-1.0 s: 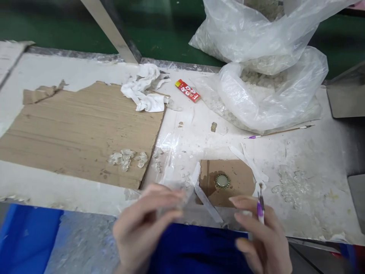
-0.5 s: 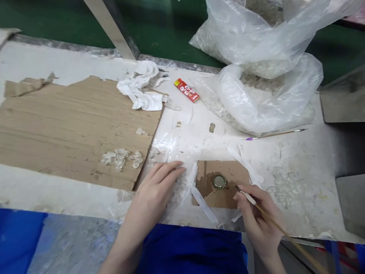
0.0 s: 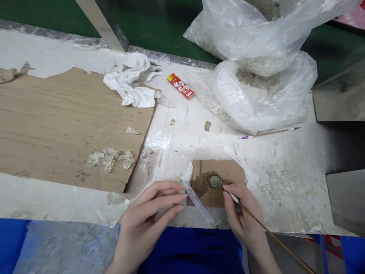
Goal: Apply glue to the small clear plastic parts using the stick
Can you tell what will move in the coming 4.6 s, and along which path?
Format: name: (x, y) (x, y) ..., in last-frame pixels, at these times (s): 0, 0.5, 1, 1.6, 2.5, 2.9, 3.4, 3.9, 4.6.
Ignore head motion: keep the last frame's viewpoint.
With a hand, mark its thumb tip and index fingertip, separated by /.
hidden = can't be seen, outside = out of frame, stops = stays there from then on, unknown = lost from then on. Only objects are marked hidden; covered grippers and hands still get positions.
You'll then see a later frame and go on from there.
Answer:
wooden glue stick with purple and white tip: (265, 229) (277, 248) (272, 254) (287, 241) (281, 239) (278, 243) (355, 252) (303, 199) (254, 237)
small clear plastic part: (184, 192) (199, 221) (200, 227) (198, 230) (200, 227) (201, 229) (199, 230) (204, 237) (211, 247)
small clear plastic ring: hidden hidden hidden hidden hidden hidden hidden (288, 175) (223, 258)
left hand: (177, 199)/(190, 200) (202, 221)/(192, 218) (204, 229)/(199, 232) (201, 231)/(197, 228) (196, 219)/(199, 225) (199, 223)/(199, 223) (198, 221)/(196, 228) unknown
right hand: (227, 191)/(217, 190) (238, 233)/(225, 232) (224, 234)/(217, 237) (249, 226)/(239, 224) (235, 231)/(224, 231) (229, 231)/(217, 230) (339, 197)/(321, 183) (294, 174)/(288, 175) outside/(237, 250)

